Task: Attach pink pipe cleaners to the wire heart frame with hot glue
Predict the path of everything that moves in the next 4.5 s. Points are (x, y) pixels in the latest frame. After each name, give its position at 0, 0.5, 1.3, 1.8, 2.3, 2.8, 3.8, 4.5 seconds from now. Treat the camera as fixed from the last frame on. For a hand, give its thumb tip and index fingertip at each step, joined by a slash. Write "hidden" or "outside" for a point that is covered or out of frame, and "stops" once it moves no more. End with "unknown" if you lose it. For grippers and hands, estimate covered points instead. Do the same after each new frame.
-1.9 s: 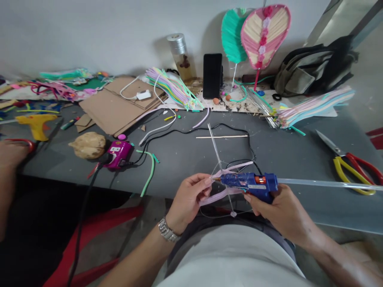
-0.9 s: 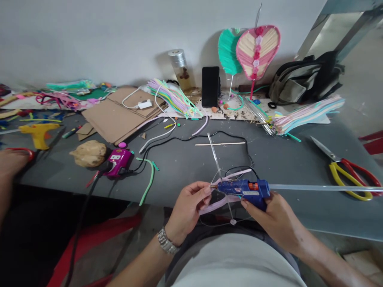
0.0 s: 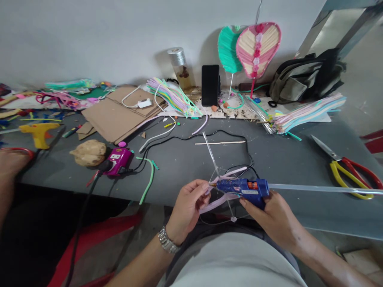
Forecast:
blue hot glue gun: (247, 189) (247, 189) (248, 189) (267, 177) (285, 160) (284, 158) stops
wire heart frame with pink strips: (226, 197) (226, 197) (227, 197) (226, 196) (225, 195) (227, 198) (233, 207) (235, 212)
pink pipe cleaner: (219, 179) (219, 178) (218, 180) (217, 181) (216, 181) (221, 183) (231, 190) (235, 196)
left hand: (211, 183)/(206, 193) (210, 183)/(206, 194) (213, 186)/(209, 191) (212, 185)/(209, 192) (211, 189)/(208, 189) (215, 191)/(212, 190) (223, 195)/(223, 193) (229, 196)/(226, 199)
right hand: (241, 198)/(238, 200) (242, 198)/(241, 205) (242, 199)/(237, 198) (253, 191)/(263, 206) (277, 173)/(283, 176) (239, 174)/(232, 175) (238, 192)/(235, 195) (242, 197)/(239, 199)

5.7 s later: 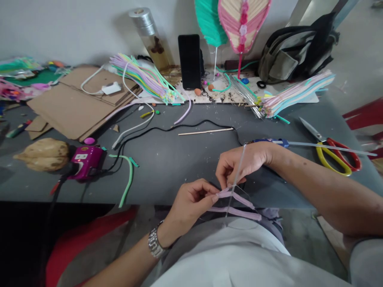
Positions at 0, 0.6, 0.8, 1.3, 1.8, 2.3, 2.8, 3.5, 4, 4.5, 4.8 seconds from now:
left hand: (222, 195)/(219, 199) (220, 195)/(216, 199) (219, 193)/(216, 199) (218, 195)/(214, 201) (217, 195)/(213, 200) (216, 194)/(212, 199) (217, 197)/(214, 200) (215, 197)/(211, 201) (215, 198)/(210, 202) (213, 195)/(209, 200) (215, 202)/(215, 194)

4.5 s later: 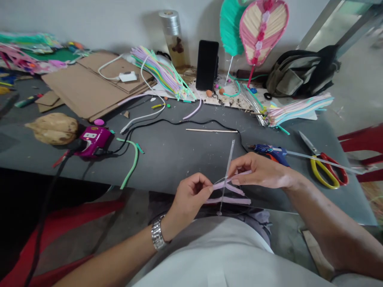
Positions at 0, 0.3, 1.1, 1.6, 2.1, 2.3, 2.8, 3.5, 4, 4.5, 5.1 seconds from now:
blue hot glue gun: (274, 153) (274, 153) (274, 153) (274, 153) (277, 154) (294, 150) (274, 182) (253, 188) (252, 186) stops
wire heart frame with pink strips: (223, 199) (223, 200) (222, 206) (217, 199) (209, 190) (210, 193) (212, 196) (215, 202) stops
pink pipe cleaner: (227, 180) (227, 181) (223, 183) (217, 174) (201, 168) (202, 170) (204, 172) (208, 175) stops
left hand: (214, 187)/(209, 192) (216, 194)/(216, 187) (222, 187)/(219, 187) (217, 181)/(212, 183) (203, 173)/(199, 175) (204, 177)/(201, 177) (206, 180)/(205, 180) (210, 183)/(206, 182) (214, 184)/(212, 183) (212, 182)/(212, 183) (212, 182)/(212, 183)
right hand: (230, 185)/(229, 184) (230, 184)/(230, 185) (232, 183)/(231, 186) (266, 162)/(265, 157) (275, 159)/(280, 165) (287, 166)/(289, 162) (266, 195)/(261, 192) (240, 200)/(240, 198) (241, 198)/(246, 201) (242, 194)/(250, 201) (243, 195)/(251, 202)

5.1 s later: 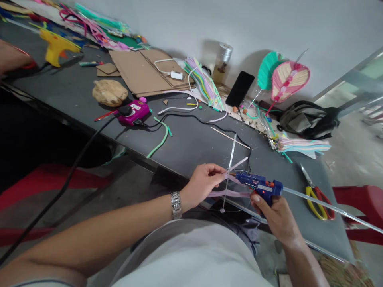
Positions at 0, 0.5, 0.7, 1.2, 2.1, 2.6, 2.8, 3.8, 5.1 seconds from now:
blue hot glue gun: (264, 186) (264, 185) (264, 185) (265, 186) (263, 185) (285, 184) (295, 180) (283, 187) (283, 187)
wire heart frame with pink strips: (226, 192) (226, 193) (226, 193) (226, 192) (224, 193) (224, 194) (223, 193) (228, 199) (228, 207)
pink pipe cleaner: (229, 170) (229, 171) (229, 171) (229, 171) (228, 171) (228, 172) (227, 171) (234, 180) (237, 189)
left hand: (231, 174)/(228, 177) (230, 175)/(227, 178) (231, 175)/(227, 178) (230, 174)/(227, 177) (229, 175)/(227, 178) (228, 175)/(225, 178) (226, 175)/(224, 178) (232, 188)/(229, 187) (232, 197)/(229, 195)
right hand: (252, 193)/(255, 205) (252, 193)/(256, 204) (252, 194)/(256, 205) (252, 193)/(257, 205) (252, 194)/(257, 205) (273, 191)/(267, 193) (288, 185)/(281, 186) (239, 176)/(234, 178) (238, 187)/(234, 191)

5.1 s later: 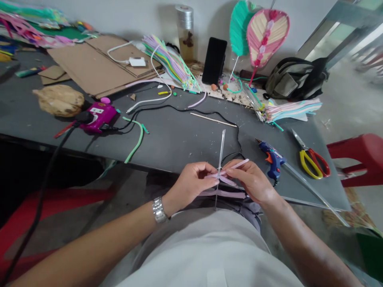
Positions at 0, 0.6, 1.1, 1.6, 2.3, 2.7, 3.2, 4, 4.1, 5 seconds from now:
right hand: (224, 170)/(222, 174) (224, 171)/(222, 177) (224, 167)/(223, 173) (224, 168)/(223, 175) (225, 169)/(223, 170) (227, 168)/(225, 167) (232, 168)/(230, 167) (229, 175)/(225, 175) (230, 175)/(224, 173) (228, 177)/(221, 175)

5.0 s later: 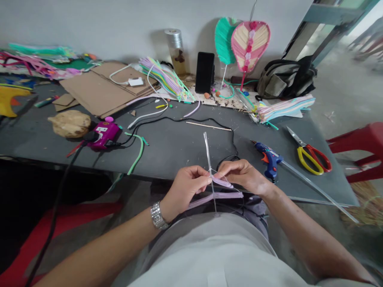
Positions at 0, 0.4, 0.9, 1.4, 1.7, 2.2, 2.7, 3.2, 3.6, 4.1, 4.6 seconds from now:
wire heart frame with pink strips: (214, 195) (213, 193) (212, 192) (213, 192) (214, 191) (214, 192) (220, 185) (222, 178) (226, 178) (218, 184) (215, 182)
pink pipe cleaner: (214, 179) (213, 177) (211, 174) (212, 174) (211, 174) (211, 175) (216, 168) stops
left hand: (212, 180)/(207, 182) (213, 179)/(207, 181) (211, 176)/(205, 178) (214, 175)/(208, 176) (213, 175)/(208, 176) (213, 180)/(209, 177) (198, 166)/(198, 161) (221, 163)/(219, 166) (224, 162)/(227, 158) (218, 170)/(218, 171) (217, 167)/(215, 168)
right hand: (222, 180)/(216, 179) (221, 179)/(216, 179) (222, 177)/(215, 176) (224, 177)/(223, 177) (223, 179)/(223, 178) (222, 178)/(224, 179) (227, 173)/(229, 174) (226, 163)/(224, 165) (226, 162)/(226, 162) (220, 171)/(220, 168) (217, 169)/(219, 168)

